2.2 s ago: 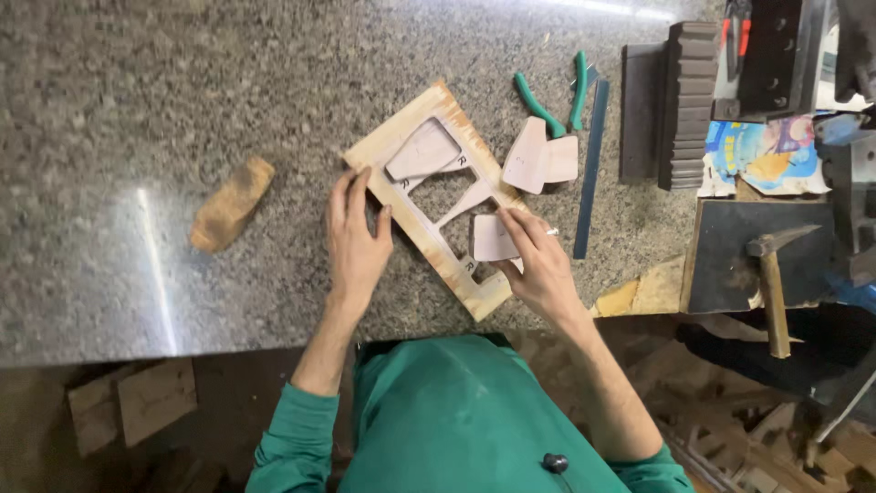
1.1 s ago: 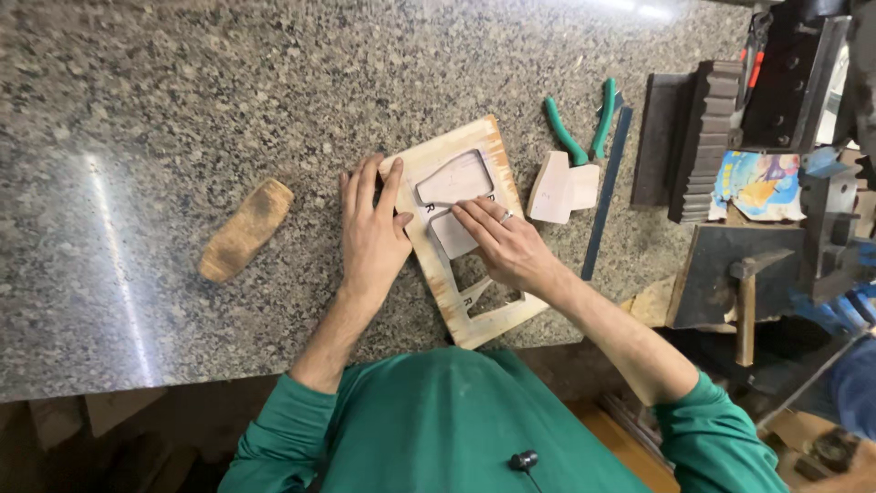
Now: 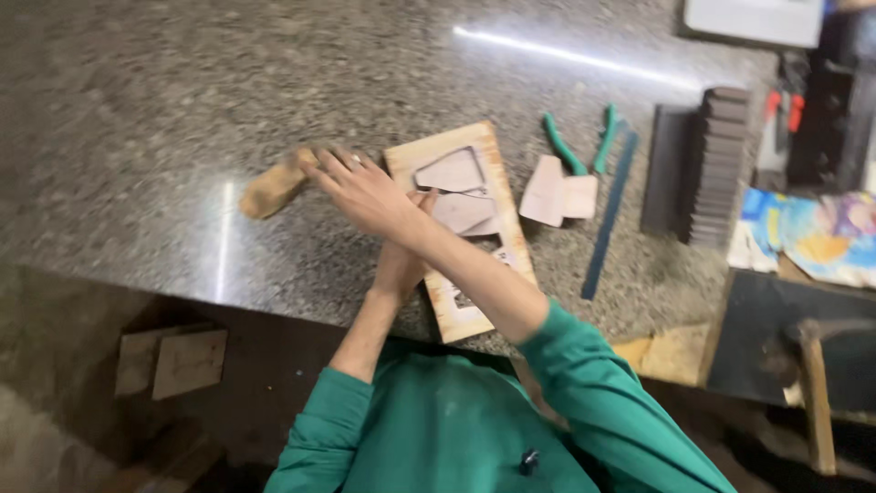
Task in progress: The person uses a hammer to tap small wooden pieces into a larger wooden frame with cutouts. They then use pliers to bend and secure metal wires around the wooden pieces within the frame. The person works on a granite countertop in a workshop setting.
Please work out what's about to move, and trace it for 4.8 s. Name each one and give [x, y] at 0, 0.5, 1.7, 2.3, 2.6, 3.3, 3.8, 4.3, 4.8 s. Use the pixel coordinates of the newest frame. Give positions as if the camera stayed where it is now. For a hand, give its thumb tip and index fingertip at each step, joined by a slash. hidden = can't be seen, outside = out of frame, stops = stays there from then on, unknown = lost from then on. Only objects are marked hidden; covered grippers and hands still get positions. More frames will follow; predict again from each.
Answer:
wooden frame with cutouts: [458, 229] [468, 238] [470, 227] [472, 227] [480, 224] [476, 227] [469, 227] [474, 232] [475, 232]
small tapered wooden piece: [463, 212] [477, 217] [482, 214] [473, 209] stops
worn oblong wooden block: [279, 185] [405, 205] [514, 215] [510, 205] [491, 215] [464, 224] [509, 220] [474, 211] [444, 228]
left hand: [440, 238]/[428, 195] [458, 241]/[444, 194] [454, 235]/[454, 186] [459, 233]/[449, 180] [445, 248]/[420, 184] [437, 254]/[417, 196] [435, 254]/[414, 199] stops
right hand: [343, 195]/[311, 160] [424, 238]/[437, 197] [512, 247]/[530, 210] [500, 238]/[523, 206] [477, 260]/[499, 230] [462, 265]/[473, 226] [499, 249]/[515, 217] [472, 247]/[483, 213] [452, 261]/[456, 227]

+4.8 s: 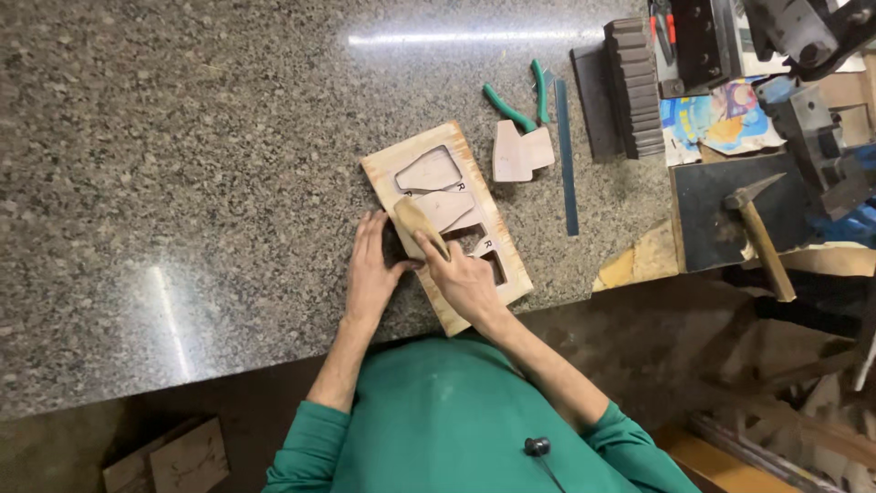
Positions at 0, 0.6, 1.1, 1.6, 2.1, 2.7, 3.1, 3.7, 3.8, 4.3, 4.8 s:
wooden frame with cutouts: [448, 226] [451, 224] [422, 233] [428, 236] [444, 226] [435, 224] [434, 218] [431, 217] [427, 220] stops
small tapered wooden piece: [443, 210] [443, 210] [443, 210] [443, 210] [445, 208] [429, 204] [431, 196] [429, 197] [426, 203] stops
worn oblong wooden block: [419, 231] [448, 241] [507, 226] [535, 208] stops
hammer with wooden handle: [758, 238] [758, 238] [758, 238] [776, 241] [650, 252] [516, 258] [534, 260] [484, 234] [481, 231] [473, 238] [490, 240]
left hand: [415, 264]/[381, 214] [413, 258]/[376, 213] [417, 268]/[386, 226] [417, 252]/[399, 228] [427, 239]/[411, 212] [424, 232]/[407, 204] [424, 229]/[409, 203] [420, 227]/[408, 207] [420, 228]/[408, 210] stops
right hand: [436, 259]/[430, 226] [457, 283]/[455, 249] [522, 243]/[523, 218] [751, 245]/[784, 238] [628, 288]/[653, 250] [501, 287]/[519, 248] [508, 289]/[532, 264] [487, 274]/[497, 231] [486, 274]/[493, 230] [481, 280]/[486, 237] [489, 281]/[500, 241]

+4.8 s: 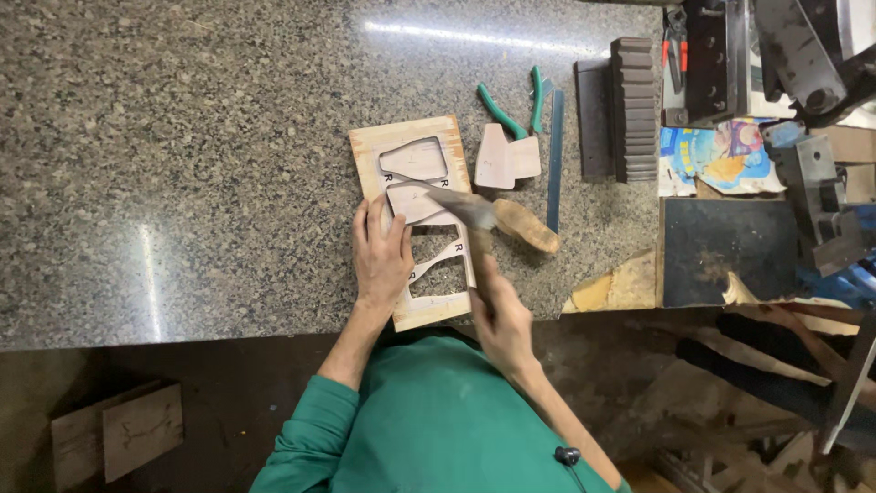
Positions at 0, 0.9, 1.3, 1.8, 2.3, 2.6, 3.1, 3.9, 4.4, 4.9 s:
wooden frame with cutouts: [413, 222] [417, 224] [423, 217] [433, 213] [438, 216] [434, 219] [439, 228] [429, 212] [402, 212] [396, 201]
small tapered wooden piece: [415, 203] [417, 202] [424, 199] [424, 199] [424, 199] [418, 200] [415, 205] [402, 203] [383, 207] [374, 192]
hammer with wooden handle: [480, 253] [464, 238] [455, 236] [449, 273] [521, 266] [614, 282] [694, 283] [684, 258] stops
left hand: [406, 230]/[401, 216] [405, 232]/[396, 215] [398, 230]/[383, 207] [376, 224]/[377, 203] [390, 233]/[384, 208] [413, 235]/[412, 208] [434, 234]/[430, 219] [392, 264]/[396, 230] [380, 262]/[377, 214] [370, 250]/[359, 160]
right hand: [475, 294]/[491, 255] [460, 279]/[476, 237] [456, 280]/[466, 238] [463, 315]/[467, 275] [518, 305]/[535, 266] [604, 312]/[637, 283] [692, 305]/[717, 288] [527, 265]/[537, 231] [468, 275]/[467, 234] [480, 237]/[472, 195]

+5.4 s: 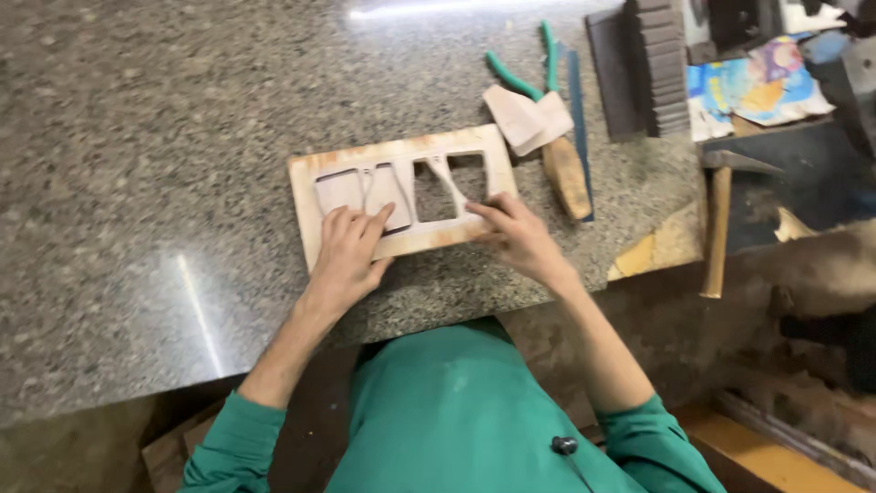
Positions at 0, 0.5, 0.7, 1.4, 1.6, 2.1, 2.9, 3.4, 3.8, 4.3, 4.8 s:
wooden frame with cutouts: [407, 196] [409, 178] [408, 175] [413, 170] [411, 178] [419, 168] [425, 171] [429, 182] [429, 183] [423, 183] [415, 180]
small tapered wooden piece: [387, 196] [399, 192] [399, 188] [399, 188] [399, 188] [399, 188] [413, 186] [422, 195] [417, 194] [408, 193] [400, 188]
worn oblong wooden block: [567, 178] [563, 175] [529, 213] [432, 216] [431, 224] [431, 236] [548, 224] [553, 228] [538, 229] [488, 225] [422, 269]
left hand: [390, 261]/[392, 206] [406, 246]/[386, 205] [393, 242]/[364, 208] [394, 238]/[347, 210] [394, 242]/[346, 214] [387, 253]/[345, 209] [425, 235]/[407, 213] [416, 229]/[413, 223] [415, 225]/[414, 219] [411, 224]/[408, 216] [352, 246]/[345, 230]
right hand: [481, 240]/[470, 205] [552, 192]/[576, 156] [529, 226]/[542, 185] [453, 245]/[456, 205] [450, 255]/[450, 215] [452, 267]/[442, 239] [556, 239]/[559, 214] [549, 251]/[561, 219] [540, 261]/[561, 218] [500, 259]/[509, 223] [453, 303]/[441, 271]

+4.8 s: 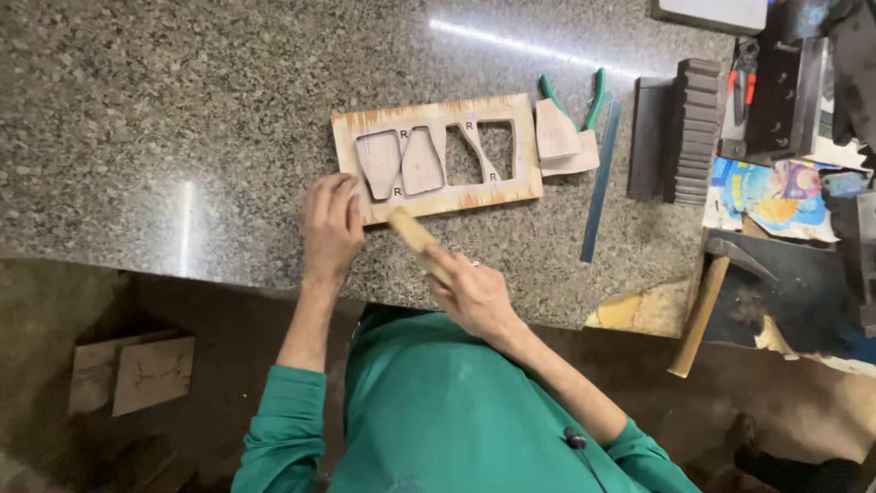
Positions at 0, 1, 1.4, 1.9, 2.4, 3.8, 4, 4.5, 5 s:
wooden frame with cutouts: [438, 159] [458, 162] [462, 169] [454, 164] [428, 149] [473, 182] [460, 184] [417, 164] [431, 158]
small tapered wooden piece: [422, 162] [443, 168] [447, 174] [438, 169] hidden [448, 181] [443, 190] [402, 169] [399, 186]
worn oblong wooden block: [419, 242] [535, 262] [544, 263] [530, 258] stops
hammer with wooden handle: [706, 301] [706, 301] [706, 301] [706, 301] [706, 301] [720, 293] [720, 287] [552, 269] [464, 236]
left hand: [359, 202]/[358, 185] [433, 204]/[429, 197] [435, 205]/[433, 195] [440, 226]/[427, 193] [388, 145]/[383, 161] [428, 238]/[451, 203] [427, 249]/[455, 217] [412, 226]/[411, 190] [415, 224]/[406, 198]
right hand: [438, 287]/[437, 248] [537, 285]/[549, 257] [557, 280]/[565, 257] [586, 272]/[590, 257] [588, 267]/[591, 252] [699, 297]/[735, 296] [703, 292]/[728, 291] [547, 289]/[567, 249] [460, 261]/[466, 220]

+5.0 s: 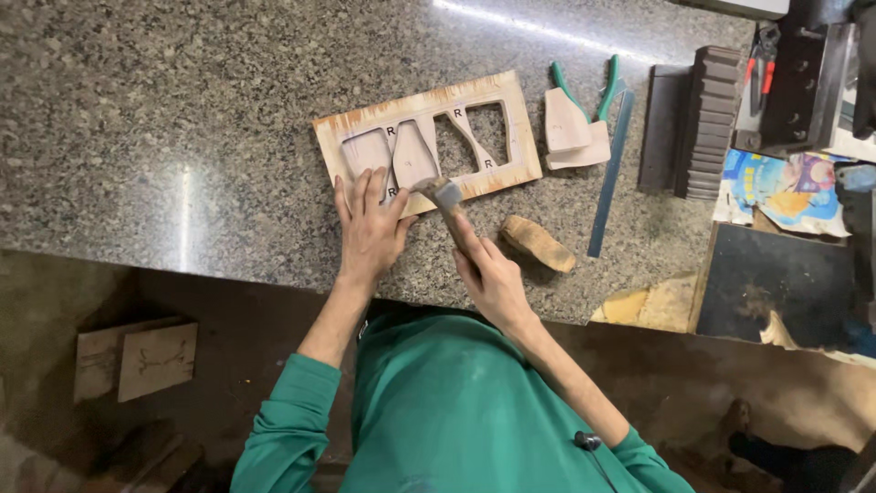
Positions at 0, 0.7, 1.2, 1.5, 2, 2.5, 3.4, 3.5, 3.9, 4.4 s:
wooden frame with cutouts: [428, 148] [428, 153] [407, 159] [395, 162] [420, 177] [415, 182] [391, 178] [395, 169] [398, 162] [393, 153]
hammer with wooden handle: [464, 233] [493, 259] [590, 315] [678, 351] [717, 319] [696, 273] stops
green-handled pliers: [587, 96] [587, 96] [587, 96] [587, 96] [587, 96] [587, 96] [530, 115] [536, 111] [526, 83] [405, 131]
right hand: [459, 259]/[465, 217] [483, 285]/[486, 240] [577, 333]/[613, 305] [662, 344]/[695, 332] [704, 303]/[727, 293] [732, 191]/[734, 183] [535, 120]/[542, 66] [546, 123]/[545, 70] [546, 117]/[549, 54] [468, 133]/[461, 112]

